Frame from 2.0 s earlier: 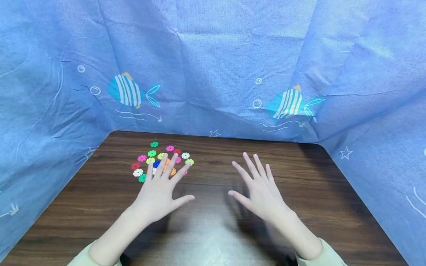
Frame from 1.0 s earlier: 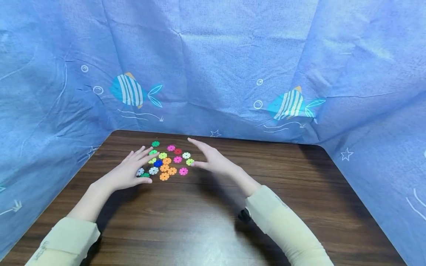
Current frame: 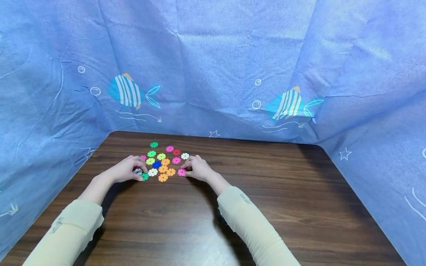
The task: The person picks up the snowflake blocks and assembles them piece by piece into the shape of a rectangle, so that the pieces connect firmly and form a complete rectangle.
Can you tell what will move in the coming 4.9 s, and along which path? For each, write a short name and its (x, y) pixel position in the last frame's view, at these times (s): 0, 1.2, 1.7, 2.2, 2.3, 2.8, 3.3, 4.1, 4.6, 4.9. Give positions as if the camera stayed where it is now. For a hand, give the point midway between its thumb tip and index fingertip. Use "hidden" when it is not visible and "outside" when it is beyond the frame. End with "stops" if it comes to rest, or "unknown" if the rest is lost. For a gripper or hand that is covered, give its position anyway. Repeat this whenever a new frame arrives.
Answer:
pink snowflake block: (182, 172) (189, 170) (206, 160) (222, 162) (225, 164) (229, 168) (228, 168) (229, 175) (228, 181) (229, 179)
green snowflake block: (144, 177) (144, 172) (158, 166) (178, 163) (182, 162) (205, 166) (214, 168) (219, 177) (220, 182) (221, 180)
left hand: (143, 178) (144, 173) (158, 166) unknown
right hand: (181, 173) (188, 168) (205, 159) (222, 162) (225, 163) (231, 167) (230, 170) (228, 177) (227, 183) (229, 180)

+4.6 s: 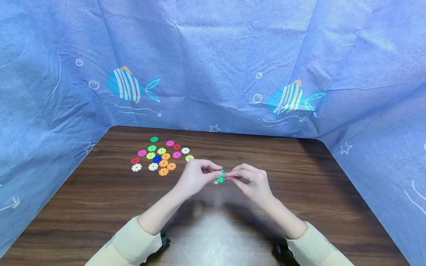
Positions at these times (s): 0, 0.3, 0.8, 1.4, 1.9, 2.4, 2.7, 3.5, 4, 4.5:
pink snowflake block: (229, 175) (230, 173) (245, 167) (250, 163) (248, 162) (249, 165) (248, 168) (244, 164) (238, 164) (236, 160)
green snowflake block: (220, 176) (222, 174) (235, 166) (242, 165) (240, 164) (239, 166) (238, 167) (234, 165) (228, 163) (225, 160)
orange snowflake block: (163, 171) (163, 171) (163, 171) (163, 171) (164, 172) (163, 171) (164, 171) (175, 158) (192, 153) (208, 158)
left hand: (223, 172) (222, 169) (202, 163) (169, 165) (164, 173) (164, 173) (164, 174) (176, 157) (192, 153) (208, 156)
right hand: (227, 177) (230, 175) (242, 169) (246, 165) (244, 166) (242, 170) (240, 172) (233, 166) (228, 164) (225, 161)

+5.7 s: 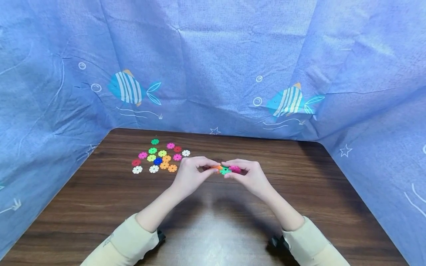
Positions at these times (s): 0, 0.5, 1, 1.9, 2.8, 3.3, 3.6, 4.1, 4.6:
pink snowflake block: (235, 169) (239, 167) (248, 164) stops
green snowflake block: (226, 171) (230, 170) (238, 166) (241, 163) stops
orange snowflake block: (218, 168) (220, 168) (230, 167) (233, 162) (235, 162) (234, 164) stops
orange snowflake block: (172, 168) (172, 168) (172, 168) (172, 168) (172, 168) (171, 168) (169, 164) (178, 160) (191, 155)
left hand: (220, 168) (215, 166) (194, 160) (174, 164) (172, 169) (171, 168) (169, 164) (178, 159) (190, 155)
right hand: (224, 172) (228, 170) (238, 166) (239, 161) (237, 164) (236, 166) stops

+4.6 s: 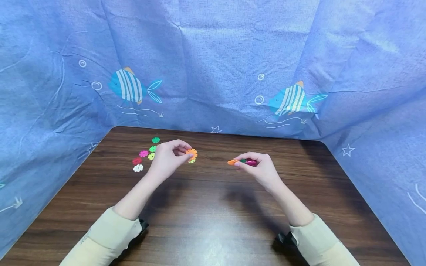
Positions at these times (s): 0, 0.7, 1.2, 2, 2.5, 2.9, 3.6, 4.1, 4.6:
pink snowflake block: (252, 163) (249, 162) (247, 164) (238, 176) (246, 168) (249, 167) (246, 168) (247, 168) (246, 172)
green snowflake block: (243, 160) (241, 160) (239, 162) (239, 165) (238, 166) (241, 166) (239, 166) (240, 167) (238, 171)
orange snowflake block: (232, 162) (230, 159) (228, 161) (215, 177) (226, 167) (228, 166) (227, 166) (227, 168) (228, 172)
orange snowflake block: (192, 154) (211, 159) (218, 162) (217, 171) (214, 162) (212, 161) (217, 165) (218, 168) (219, 171)
left hand: (191, 153) (208, 158) (215, 161) (222, 163) (217, 156) (212, 158) (217, 162) (220, 164) (220, 168)
right hand: (235, 163) (232, 161) (229, 163) (219, 178) (228, 169) (231, 168) (228, 168) (229, 171) (228, 174)

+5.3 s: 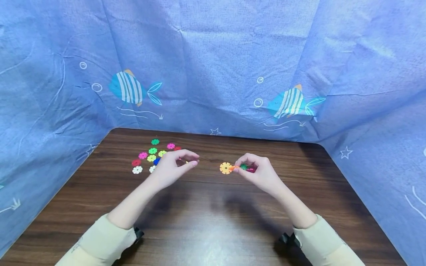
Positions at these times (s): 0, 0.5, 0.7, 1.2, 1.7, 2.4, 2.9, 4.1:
orange snowflake block: (226, 168) (232, 164) (233, 164) (233, 163) (233, 164) (234, 165) (233, 165) (228, 161)
white snowflake block: (152, 169) (152, 169) (152, 169) (155, 169) (155, 170) (156, 167) (168, 159) (204, 155)
left hand: (198, 161) (168, 159) (160, 162) (154, 170) (154, 172) (157, 167) (169, 157) (202, 152)

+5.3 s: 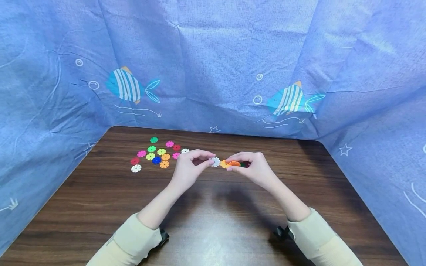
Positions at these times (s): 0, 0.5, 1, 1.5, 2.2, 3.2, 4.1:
pink snowflake block: (248, 164) hidden hidden hidden (255, 177) stops
green snowflake block: (243, 164) (242, 165) (243, 166) (245, 168) (248, 172) (252, 172) hidden
orange snowflake block: (234, 164) (233, 165) (233, 166) (234, 167) (242, 166) (246, 168) (246, 166)
orange snowflake block: (225, 164) (224, 165) (224, 166) (225, 167) (237, 159) (241, 160) (240, 163)
white snowflake block: (215, 162) (217, 163) (218, 165) (218, 164) (229, 155) (234, 155) (232, 159)
left hand: (215, 159) (217, 161) (218, 162) (215, 161) (182, 156) (166, 166) (166, 159)
right hand: (227, 166) (227, 167) (226, 168) (227, 169) (238, 163) (241, 162) (239, 165)

